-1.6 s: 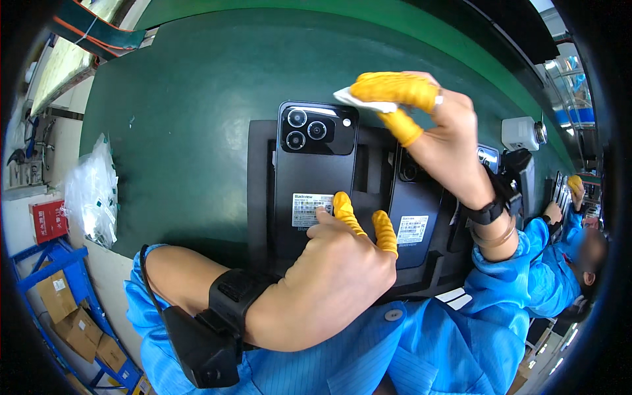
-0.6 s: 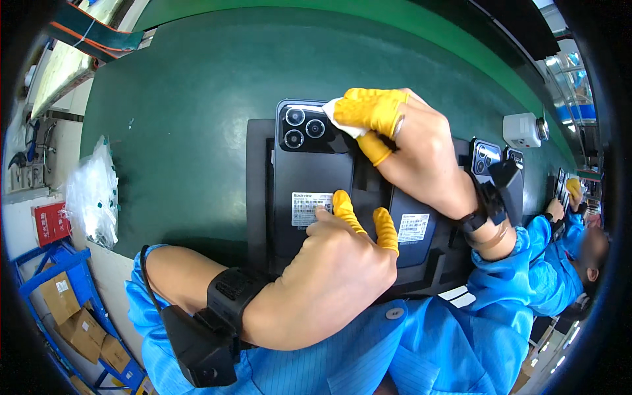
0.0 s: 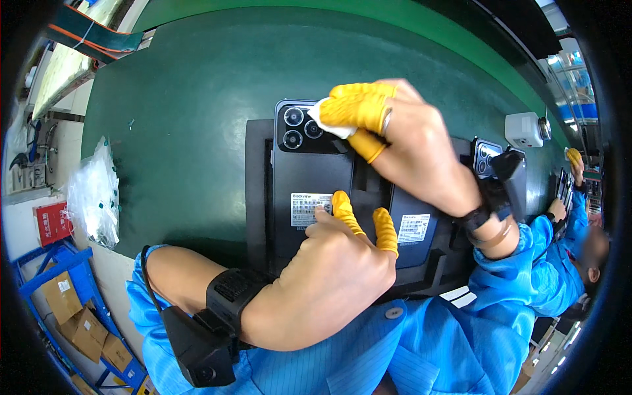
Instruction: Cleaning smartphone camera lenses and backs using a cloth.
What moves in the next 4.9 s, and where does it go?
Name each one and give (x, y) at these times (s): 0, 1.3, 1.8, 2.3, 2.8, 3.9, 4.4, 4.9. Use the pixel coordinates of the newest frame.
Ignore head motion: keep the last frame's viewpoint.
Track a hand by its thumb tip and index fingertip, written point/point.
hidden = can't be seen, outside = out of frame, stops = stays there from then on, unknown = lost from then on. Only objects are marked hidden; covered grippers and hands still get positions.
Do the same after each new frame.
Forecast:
white cleaning cloth: (329, 119) (337, 113) (354, 163) (344, 151) (333, 123) (311, 152) stops
left hand: (349, 257)/(365, 216) (348, 259)/(366, 216) (347, 258)/(363, 216) (347, 259)/(363, 214) (350, 258)/(363, 225) (349, 257)/(352, 233) stops
right hand: (353, 138)/(339, 121) (355, 131)/(345, 110) (375, 179)/(361, 156) (373, 185)/(367, 163) (347, 173)/(335, 150) (342, 196)/(335, 182) (354, 194)/(323, 172) (351, 193)/(322, 169)

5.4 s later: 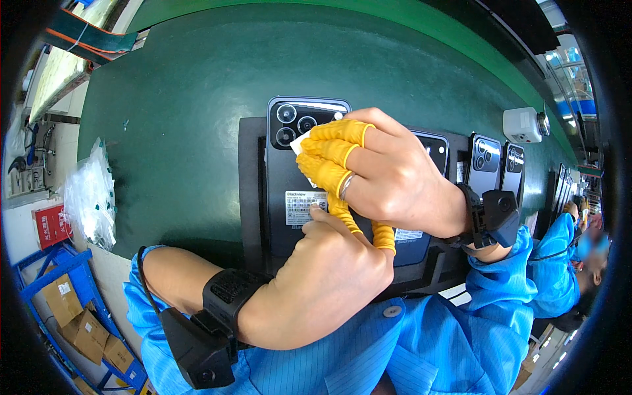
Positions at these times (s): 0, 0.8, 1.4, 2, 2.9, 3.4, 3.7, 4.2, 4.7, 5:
white cleaning cloth: (306, 148) (306, 149) (308, 149) (333, 111) (344, 134) (299, 162) (328, 165) (322, 109) (315, 141) (319, 146)
left hand: (350, 252)/(351, 224) (344, 254)/(346, 233) (344, 253)/(349, 228) (346, 257)/(364, 213) (342, 256)/(358, 216) (341, 255)/(343, 232) (344, 255)/(354, 219) (344, 257)/(362, 212) (342, 254)/(349, 226) (344, 256)/(359, 216)
right hand: (344, 188)/(313, 165) (349, 192)/(321, 169) (338, 193)/(330, 178) (354, 134)/(344, 108) (361, 162)/(351, 137) (346, 194)/(335, 176) (365, 195)/(360, 181) (343, 132)/(334, 114) (344, 189)/(334, 173) (345, 152)/(327, 136)

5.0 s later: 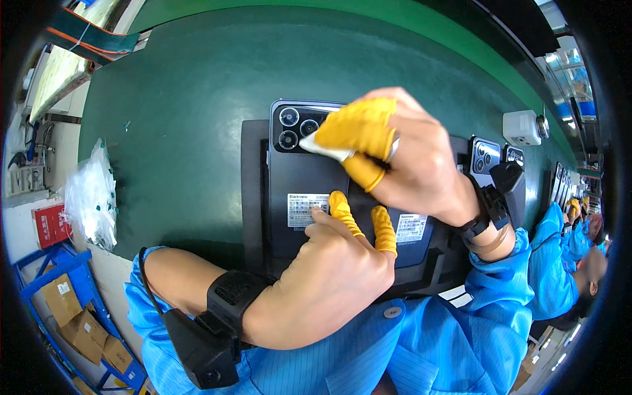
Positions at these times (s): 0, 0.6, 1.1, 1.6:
white cleaning cloth: (322, 148) (303, 152) (310, 160) (315, 161)
right hand: (348, 154)/(330, 139) (338, 187)/(340, 175) (338, 187)/(340, 178) (345, 186)/(345, 176)

